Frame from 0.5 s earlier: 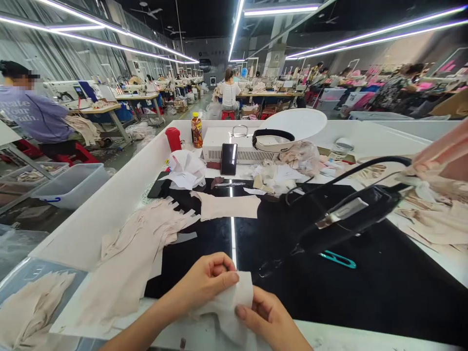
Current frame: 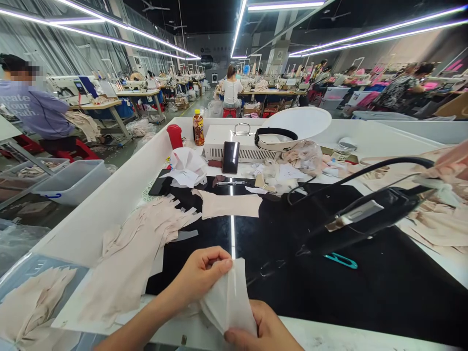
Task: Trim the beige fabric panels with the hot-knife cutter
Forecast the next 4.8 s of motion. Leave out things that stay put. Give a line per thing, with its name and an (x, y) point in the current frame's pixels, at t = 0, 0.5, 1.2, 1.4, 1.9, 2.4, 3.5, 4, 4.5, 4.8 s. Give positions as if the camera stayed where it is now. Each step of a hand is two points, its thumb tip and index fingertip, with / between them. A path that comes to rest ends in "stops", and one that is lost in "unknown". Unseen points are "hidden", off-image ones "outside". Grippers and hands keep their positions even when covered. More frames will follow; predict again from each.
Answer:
beige fabric panel: (230, 300) (215, 259) stops
black hot-knife cutter: (358, 220) (358, 220) (358, 220) (359, 217) (345, 268) (337, 270) (336, 269) (332, 265) stops
left hand: (234, 260)/(230, 273) (247, 300)/(238, 288) (249, 295)/(248, 292) (256, 300)/(255, 293) (258, 288)/(257, 291) (256, 286)/(257, 291) (256, 280)/(257, 280) stops
right hand: (222, 334)/(226, 336) (268, 247)/(242, 234) (343, 261)/outside (325, 227)/(380, 203) (303, 270)/(333, 237) (296, 273)/(321, 242) (296, 277)/(323, 242) (295, 270)/(324, 237) (292, 268)/(320, 237) (292, 267)/(319, 235)

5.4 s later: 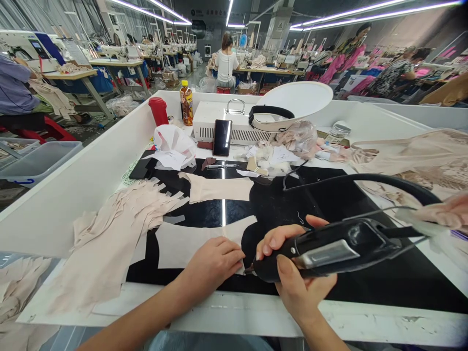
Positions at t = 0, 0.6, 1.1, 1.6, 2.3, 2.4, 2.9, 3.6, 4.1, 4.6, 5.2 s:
beige fabric panel: (200, 241) (202, 256) (193, 254) (193, 255) (192, 256) (193, 256) (192, 256) (192, 256) (192, 255) (194, 253) (196, 253)
black hot-knife cutter: (326, 251) (355, 231) (322, 204) (309, 202) (311, 201) (312, 201) (311, 200) (319, 208) (317, 210) (329, 221) (334, 224)
left hand: (245, 263)/(246, 260) (236, 300)/(240, 293) (250, 255)/(255, 244) (246, 259)/(254, 241) (245, 259)/(253, 240) (245, 259)/(252, 240) (247, 261)/(252, 239) (247, 260)/(252, 239) (246, 260)/(253, 240) (237, 257)/(245, 253) (238, 258)/(248, 256)
right hand: (275, 249)/(308, 220) (308, 226)/(345, 201) (286, 204)/(317, 184) (277, 204)/(308, 182) (278, 203)/(306, 182) (278, 204)/(306, 182) (279, 201)/(309, 180) (285, 207)/(313, 187) (283, 208)/(311, 188) (290, 218)/(323, 198) (295, 219)/(330, 200)

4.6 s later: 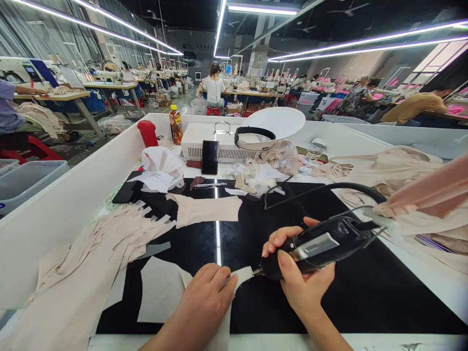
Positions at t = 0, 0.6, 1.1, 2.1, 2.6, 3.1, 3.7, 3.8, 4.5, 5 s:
black hot-knife cutter: (313, 248) (318, 251) (310, 249) (312, 250) (314, 253) (315, 251) (301, 253) (299, 252) (313, 252) (315, 268)
left hand: (229, 287)/(238, 282) (230, 290)/(240, 286) (229, 291)/(239, 290) (224, 292)/(232, 289) (224, 297)/(234, 302) (229, 298)/(242, 289) (231, 297)/(243, 287) (231, 297)/(243, 287) (231, 300)/(242, 293) (233, 301)/(243, 295)
right hand: (276, 245)/(305, 222) (281, 246)/(311, 225) (274, 243)/(305, 224) (273, 246)/(306, 227) (274, 248)/(308, 228) (276, 248)/(309, 228) (267, 249)/(292, 227) (268, 249)/(295, 226) (280, 250)/(307, 226) (277, 267)/(302, 239)

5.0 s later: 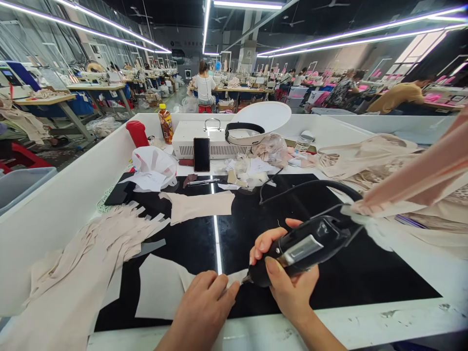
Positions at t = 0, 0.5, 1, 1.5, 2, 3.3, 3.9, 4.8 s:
beige fabric panel: (182, 284) (182, 284) (185, 282) (193, 261) (195, 262) (195, 266) stops
black hot-knife cutter: (298, 250) (310, 250) (316, 256) (326, 265) (335, 276) (345, 293) (333, 281) (340, 289)
left hand: (229, 291)/(238, 284) (229, 290)/(238, 283) (217, 298)/(221, 276) (221, 270)/(232, 259) (217, 278)/(235, 278) (246, 335)/(248, 291) (238, 328)/(243, 294) (237, 331)/(242, 293)
right hand: (264, 252)/(286, 224) (274, 246)/(299, 221) (275, 254)/(305, 229) (279, 258)/(314, 238) (283, 269)/(317, 246) (288, 287)/(316, 259) (275, 273)/(314, 252) (283, 283)/(312, 259)

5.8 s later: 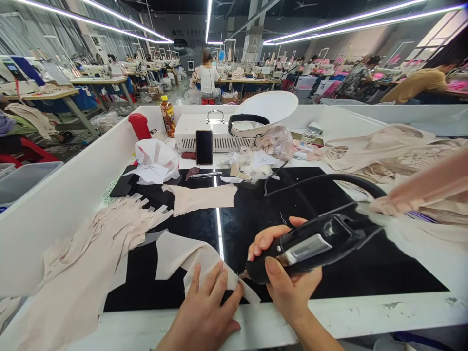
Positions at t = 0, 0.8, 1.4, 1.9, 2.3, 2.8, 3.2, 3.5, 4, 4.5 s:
black hot-knife cutter: (306, 248) (296, 248) (298, 249) (288, 245) (285, 236) (276, 238) (276, 235) (268, 231) (264, 224) (259, 224)
left hand: (240, 326)/(242, 284) (228, 321)/(238, 285) (239, 329)/(242, 284) (239, 330)/(241, 286) (241, 329)/(241, 286) (238, 327)/(242, 283) (236, 328)/(240, 284) (237, 327)/(240, 284) (236, 325)/(242, 284) (231, 327)/(241, 285)
right hand: (267, 253)/(292, 222) (259, 249)/(285, 223) (262, 251)/(285, 226) (255, 245)/(279, 220) (252, 240)/(276, 215) (244, 240)/(268, 216) (243, 237)/(269, 213) (236, 233)/(262, 212) (236, 228)/(259, 205) (232, 225)/(255, 203)

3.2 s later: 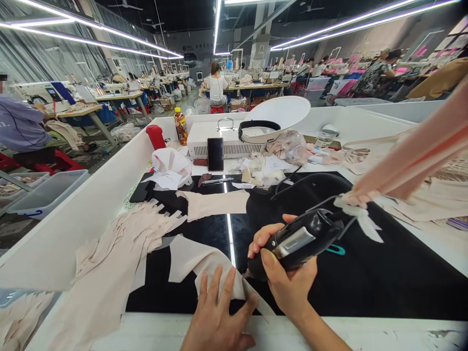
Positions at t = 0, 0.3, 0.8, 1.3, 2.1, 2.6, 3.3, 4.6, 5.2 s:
beige fabric panel: (209, 263) (209, 263) (209, 262) (209, 262) (207, 269) (205, 274) (202, 283) (200, 277) (201, 276)
black hot-knife cutter: (294, 243) (286, 238) (281, 231) (276, 231) (333, 269) (314, 274) (311, 274) (301, 257) (293, 249)
left hand: (253, 341)/(256, 294) (253, 341)/(256, 294) (253, 338)/(258, 293) (247, 339)/(258, 294) (213, 281)/(221, 262) (212, 286)/(220, 264) (245, 315)/(248, 315) (237, 320)/(242, 299) (240, 326)/(244, 299)
right hand: (259, 243)/(286, 220) (252, 240)/(278, 218) (252, 234)/(275, 212) (248, 232)/(270, 210) (290, 276)/(307, 238) (274, 279)/(293, 244) (275, 281)/(291, 245) (264, 263)/(285, 231) (259, 252)/(279, 224)

